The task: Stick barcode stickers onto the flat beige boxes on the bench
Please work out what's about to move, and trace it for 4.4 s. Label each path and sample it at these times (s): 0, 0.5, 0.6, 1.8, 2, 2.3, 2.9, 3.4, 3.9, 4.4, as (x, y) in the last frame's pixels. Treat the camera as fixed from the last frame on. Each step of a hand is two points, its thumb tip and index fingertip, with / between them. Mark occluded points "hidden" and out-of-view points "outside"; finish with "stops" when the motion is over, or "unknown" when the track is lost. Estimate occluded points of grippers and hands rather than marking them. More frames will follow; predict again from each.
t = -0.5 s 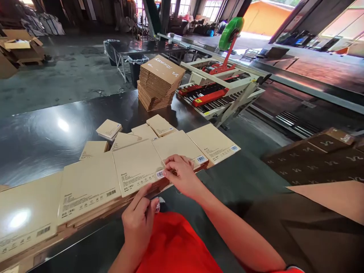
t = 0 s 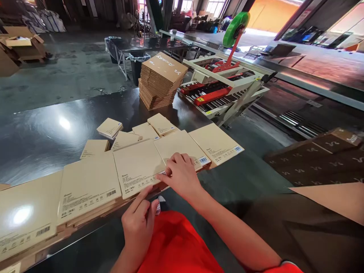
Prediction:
barcode sticker backing strip: (158, 208) (134, 218) (124, 220) (96, 232) (92, 236) (84, 243) (63, 263) outside outside outside
barcode sticker: hidden (135, 215) (124, 218) (107, 194) (109, 194) (111, 194) (112, 189) stops
barcode sticker: hidden hidden hidden hidden hidden hidden hidden (3, 271) (31, 231) (41, 227)
left hand: (154, 200)/(155, 213) (125, 212)/(132, 222) (119, 220)/(125, 215) (93, 222)/(96, 233) (92, 222)/(96, 233) (93, 224)/(97, 234) (62, 263)/(68, 244) (9, 269)/outside (4, 267)/(15, 270) (7, 266)/(14, 272)
right hand: (158, 173)/(169, 175) (140, 213)/(136, 200) (130, 219)/(127, 215) (116, 187)/(117, 195) (117, 187)/(118, 193) (117, 186)/(122, 186) (66, 256)/(67, 252) outside (45, 225)/(44, 232) (56, 219)/(52, 228)

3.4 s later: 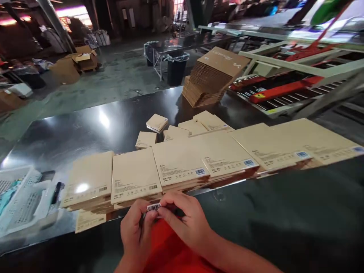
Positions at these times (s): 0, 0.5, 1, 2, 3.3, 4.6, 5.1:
barcode sticker backing strip: (155, 213) (140, 214) (136, 216) (128, 220) (84, 217) (88, 214) (75, 218)
barcode sticker: (154, 207) (150, 188) stops
barcode sticker: hidden hidden hidden hidden (82, 210) (105, 189) (95, 188)
left hand: (152, 208)/(155, 215) (137, 208)/(141, 213) (138, 208)/(141, 215) (121, 216)/(126, 221) (80, 212)/(79, 223) (86, 206)/(89, 209) (70, 210)/(75, 210)
right hand: (159, 208)/(161, 214) (156, 187)/(157, 192) (158, 185)/(158, 191) (138, 199)/(137, 190) (80, 210)/(80, 216) (108, 185)/(111, 190) (105, 194)/(108, 177)

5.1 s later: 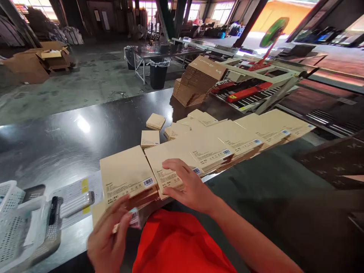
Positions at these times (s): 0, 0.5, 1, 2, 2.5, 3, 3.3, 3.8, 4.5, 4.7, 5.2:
barcode sticker backing strip: (134, 218) (136, 212) (137, 205) (166, 195) (157, 206) (147, 214) (146, 214) (145, 216) (150, 216) (163, 209) (200, 198)
barcode sticker: (226, 152) (227, 152) (229, 143) hidden hidden hidden hidden hidden hidden hidden hidden
barcode sticker: (196, 171) (194, 172) (195, 159) hidden hidden hidden hidden hidden hidden hidden hidden
barcode sticker: (148, 182) (146, 184) (148, 175) hidden hidden hidden hidden hidden hidden hidden hidden
barcode sticker: hidden hidden hidden hidden (152, 198) (151, 182) (150, 190) stops
flat beige box: (205, 146) (203, 143) (207, 138) hidden hidden hidden hidden hidden hidden hidden hidden
flat beige box: (171, 158) (170, 166) (173, 158) hidden hidden hidden hidden hidden hidden hidden hidden
flat beige box: (127, 174) (127, 172) (128, 164) hidden hidden hidden hidden hidden hidden hidden hidden
left hand: (125, 211)/(129, 211) (135, 200)/(138, 200) (132, 199)/(136, 190) (159, 191)/(160, 189) (152, 203)/(154, 206) (143, 213)/(145, 227) (143, 214)/(147, 224) (142, 215)/(146, 225) (147, 219)/(152, 228) (164, 216)/(158, 200) (193, 195)/(195, 208)
right hand: (162, 185)/(159, 169) (198, 179)/(187, 157) (201, 165)/(196, 152) (166, 187)/(163, 187) (156, 200)/(157, 198) (155, 177)/(156, 183) (151, 183)/(154, 189) (151, 183)/(153, 189) (155, 209)/(151, 200) (167, 204)/(164, 204) (204, 184)/(204, 190)

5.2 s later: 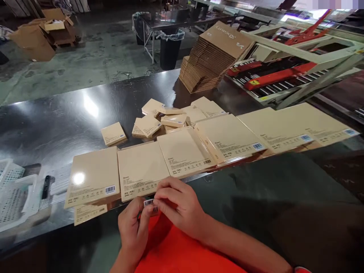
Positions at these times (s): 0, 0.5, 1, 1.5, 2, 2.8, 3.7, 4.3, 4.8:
barcode sticker backing strip: (153, 209) (156, 208) (154, 209) (160, 208) (195, 198) hidden hidden hidden hidden
barcode sticker: (150, 202) (164, 183) stops
barcode sticker: hidden hidden hidden hidden (197, 196) (212, 164) (207, 165) (208, 164) (209, 163)
left hand: (149, 203)/(148, 216) (151, 202)/(155, 211) (151, 201)/(154, 211) (154, 204)/(158, 215) (193, 198)/(193, 201) (205, 189)/(205, 199) stops
right hand: (158, 195)/(158, 201) (168, 179)/(170, 184) (163, 179)/(170, 182) (168, 195)/(164, 188) (203, 194)/(201, 198) (218, 159)/(220, 168) (212, 158)/(215, 165) (208, 170)/(203, 162) (170, 190)/(161, 166)

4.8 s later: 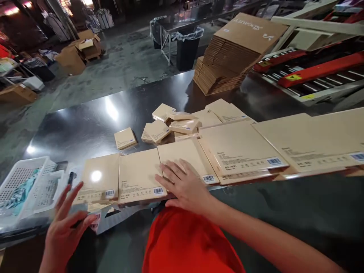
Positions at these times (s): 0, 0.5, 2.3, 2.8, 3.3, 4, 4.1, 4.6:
barcode sticker backing strip: hidden (109, 212) hidden (266, 205) (289, 192) (325, 172) (346, 190) (300, 201)
barcode sticker: (357, 157) (357, 157) (357, 157) (357, 157) outside hidden hidden hidden
flat beige box: (344, 130) (344, 130) (344, 130) (344, 130) outside hidden hidden hidden
flat beige box: (307, 141) (307, 141) (307, 141) (307, 141) (285, 153) (189, 125) stops
flat beige box: (242, 149) (242, 149) (234, 148) hidden hidden hidden hidden hidden
right hand: (165, 201)/(156, 176) (164, 191)/(161, 178) (234, 172)/(232, 151) (258, 184)/(249, 159) outside outside/(344, 133) outside/(358, 153) (317, 191)/(301, 185)

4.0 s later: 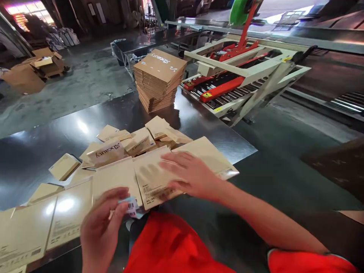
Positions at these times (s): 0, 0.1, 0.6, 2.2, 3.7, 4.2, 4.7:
barcode sticker backing strip: (130, 206) (138, 221) (116, 237) (109, 239) hidden hidden (72, 231)
barcode sticker: hidden hidden (112, 229) (116, 186) hidden hidden hidden
flat beige box: (107, 154) (107, 154) (107, 154) (107, 154) (108, 149) (107, 136) (106, 143)
left hand: (126, 198)/(129, 204) (131, 214)/(135, 220) (114, 234)/(119, 230) (102, 239)/(104, 249) unknown
right hand: (165, 183)/(155, 165) (156, 213)/(146, 187) (114, 229)/(111, 223) (124, 215)/(113, 192) (107, 154)/(94, 144) (97, 124)/(102, 107) (77, 191)/(69, 166)

